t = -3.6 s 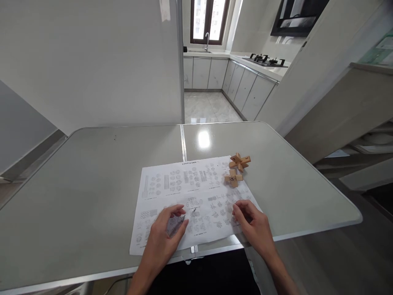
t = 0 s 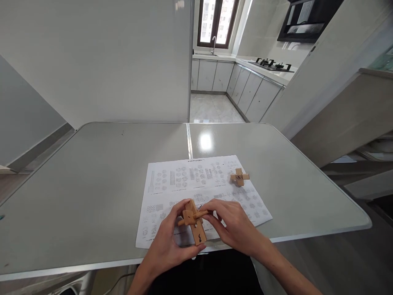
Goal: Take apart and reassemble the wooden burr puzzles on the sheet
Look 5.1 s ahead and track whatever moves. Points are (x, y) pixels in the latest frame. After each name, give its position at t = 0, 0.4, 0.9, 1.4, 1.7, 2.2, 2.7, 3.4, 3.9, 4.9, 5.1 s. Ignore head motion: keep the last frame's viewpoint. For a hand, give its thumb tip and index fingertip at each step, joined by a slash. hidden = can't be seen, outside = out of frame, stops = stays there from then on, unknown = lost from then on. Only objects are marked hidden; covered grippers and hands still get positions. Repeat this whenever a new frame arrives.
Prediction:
notched brown wooden slat marked 1: (196, 227) (197, 227) (196, 227) (195, 226) (195, 224) (194, 224) (193, 225) (192, 218) (192, 218) (193, 222) (195, 228)
notched brown wooden slat: (189, 217) (189, 216) (188, 212) (187, 212) (189, 210) (189, 212) (194, 207) (208, 191) (192, 196) (191, 199) (191, 199)
brown wooden slat with closed slot: (195, 216) (194, 216) (194, 213) (193, 213) (193, 211) (192, 212) (186, 215) (186, 210) (188, 211) (188, 214) (189, 211)
left hand: (200, 243)/(192, 201) (201, 243)/(191, 201) (201, 244)/(189, 200) (200, 241)/(189, 200) (200, 239)/(188, 199) (202, 239)/(188, 198) (200, 240)/(188, 198) (199, 232)/(183, 197) (199, 234)/(184, 197) (200, 243)/(186, 202) (202, 251)/(189, 205)
right hand: (206, 214)/(201, 215) (206, 212)/(201, 212) (203, 210)/(197, 209) (203, 208)/(197, 208) (204, 208)/(198, 205) (201, 221)/(191, 214) (200, 213)/(194, 207) (211, 197)/(211, 191) (204, 199)/(200, 194) (199, 210)/(194, 207) (197, 206)/(194, 205)

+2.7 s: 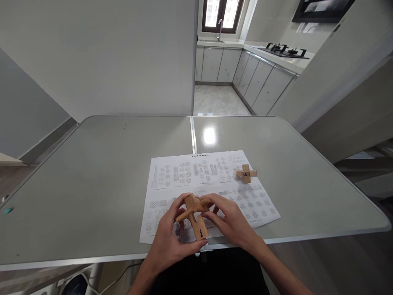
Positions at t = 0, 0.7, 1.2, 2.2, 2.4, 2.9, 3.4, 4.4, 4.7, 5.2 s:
notched brown wooden slat marked 1: (196, 222) (195, 214) (195, 215) (196, 219) (198, 225) (191, 215) (199, 218) (194, 210) (196, 211) (193, 209)
notched brown wooden slat: (198, 204) (211, 187) (195, 192) (194, 195) (194, 195) (194, 195) (194, 195) (196, 195) stops
brown wooden slat with closed slot: (189, 212) (189, 207) (191, 208) (192, 211) (193, 208) (195, 190) (206, 186) (202, 188) stops
left hand: (203, 238)/(191, 195) (203, 230)/(186, 193) (203, 231)/(187, 194) (204, 240)/(189, 199) (205, 249)/(192, 202) (183, 215)/(166, 193) (205, 214)/(203, 229) (194, 207)/(196, 207) (194, 204)/(197, 192) (201, 198)/(200, 179)
right hand: (204, 211)/(197, 205) (215, 194)/(215, 188) (208, 196)/(203, 190) (202, 207)/(197, 205) (201, 203)/(197, 203) (206, 194)/(204, 195) (216, 195)/(213, 196) (214, 190)/(206, 186) (212, 193)/(202, 187) (214, 194)/(207, 184)

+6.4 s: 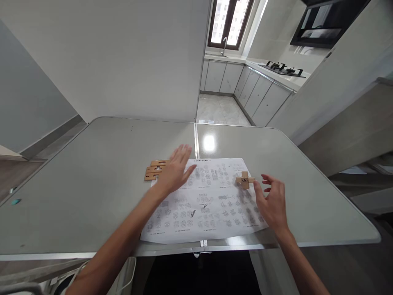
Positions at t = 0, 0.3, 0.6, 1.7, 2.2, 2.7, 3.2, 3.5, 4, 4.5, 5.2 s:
pale notched wooden block: (245, 180) (239, 178) (211, 169) (201, 164) (204, 169) (205, 171) (206, 171) (206, 170) (207, 170) (204, 166) (197, 160)
pair of pale notched wooden blocks: (246, 180) (241, 178) (212, 168) (203, 164) (206, 168) (206, 170) (208, 171) stops
left hand: (196, 166)/(193, 147) (212, 180)/(216, 168) (212, 181)/(208, 157) (208, 172)/(200, 155) (209, 177)/(208, 160) (211, 180)/(208, 163) (215, 181)/(207, 161) (216, 180)/(207, 159) (215, 181)/(209, 160) (210, 172)/(206, 160) (203, 164)/(195, 153)
right hand: (254, 182)/(259, 176) (243, 179)/(242, 179) (218, 170)/(215, 168) (210, 166)/(205, 172) (206, 173)/(204, 181) (204, 177)/(204, 183) (203, 177)/(204, 177) (204, 177)/(207, 177) (206, 176)/(210, 177) (205, 176)/(209, 163) (206, 173)/(210, 163)

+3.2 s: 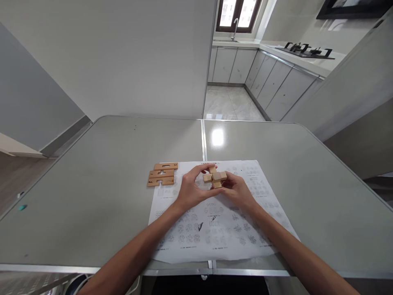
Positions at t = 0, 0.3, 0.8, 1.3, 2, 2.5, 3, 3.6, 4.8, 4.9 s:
pale notched wooden block: (215, 178) (215, 177) (217, 177) (213, 171) (204, 164) (214, 177) (212, 177) (162, 207) (147, 207) (149, 206)
pair of pale notched wooden blocks: (217, 177) (218, 178) (219, 177) (217, 172) (219, 174) (224, 168) (222, 171) (199, 188) (156, 200) (158, 199)
left hand: (226, 191)/(216, 167) (227, 191)/(217, 165) (226, 191)/(219, 166) (220, 180)/(215, 164) (212, 170)/(203, 156) (221, 188)/(218, 170) (218, 187)/(216, 171) (171, 217)/(163, 196) (155, 214)/(143, 200) (157, 212)/(145, 199)
right hand: (212, 185)/(213, 184) (213, 185)/(216, 184) (215, 183)/(220, 183) (214, 184)/(219, 168) (215, 180)/(220, 167) (219, 174)/(222, 164) (218, 178)/(220, 167) (197, 187)/(197, 181) (162, 200)/(160, 196) (164, 198)/(162, 192)

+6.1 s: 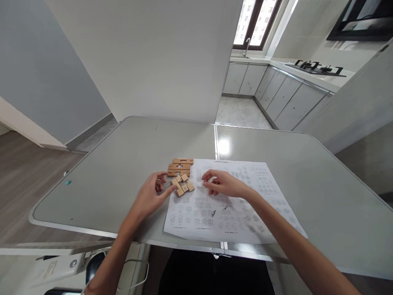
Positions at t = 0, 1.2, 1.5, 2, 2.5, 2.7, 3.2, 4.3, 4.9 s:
notched brown wooden slat marked 1: (179, 173) (179, 173) (179, 173) (179, 173) (179, 173) (179, 173) (181, 171) (199, 167) (233, 186)
notched brown wooden slat: (179, 167) (179, 167) (179, 167) (179, 167) (179, 167) (179, 167) (184, 165) (207, 161) (248, 178)
brown wooden slat with closed slot: (183, 161) (183, 161) (183, 161) (183, 161) (183, 161) (183, 161) (185, 159) (202, 155) (236, 173)
left hand: (175, 185)/(168, 175) (165, 154)/(165, 157) (166, 154)/(165, 157) (167, 154)/(165, 157) (180, 168)/(180, 159) (179, 171)/(181, 161) (180, 171)/(180, 165) (197, 167)/(197, 162) (226, 185)/(229, 178)
right hand: (204, 185)/(203, 183) (241, 165)/(240, 172) (241, 165)/(240, 172) (241, 165)/(240, 172) (241, 166)/(240, 172) (241, 166)/(240, 172) (241, 166)/(240, 172) (243, 164)/(241, 170) (251, 158)/(248, 164)

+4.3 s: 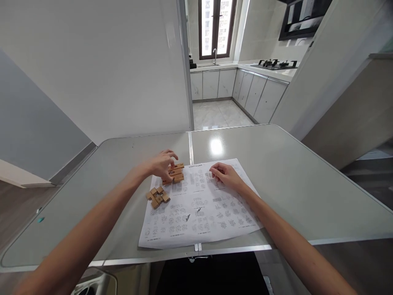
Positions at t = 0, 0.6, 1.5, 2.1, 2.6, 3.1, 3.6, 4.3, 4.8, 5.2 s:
notched brown wooden slat marked 1: (174, 179) (207, 190) (207, 190) (207, 190) (208, 197) (208, 197) (208, 197) (211, 197) (206, 169) (207, 170)
notched brown wooden slat: (175, 173) (208, 183) (193, 181) stops
brown wooden slat with closed slot: (176, 167) (209, 177) (207, 174) (206, 175) (206, 178) (203, 172) (196, 160) (196, 161) (200, 164) (201, 167)
left hand: (172, 180)/(172, 175) (201, 191)/(203, 184) (204, 182)/(205, 173) (200, 178)/(201, 171) (204, 181)/(203, 178) (200, 175)/(198, 179) (192, 166)/(191, 172) (192, 166)/(192, 172) (196, 170)/(195, 174) (199, 175)/(200, 176)
right hand: (210, 169)/(212, 174) (215, 162)/(216, 167) (213, 166)/(215, 171) (211, 169)/(213, 175) (210, 183)/(212, 182) (210, 181)/(212, 184) (211, 200)/(210, 192) (211, 199)/(212, 195) (210, 170)/(213, 174) (211, 170)/(211, 176)

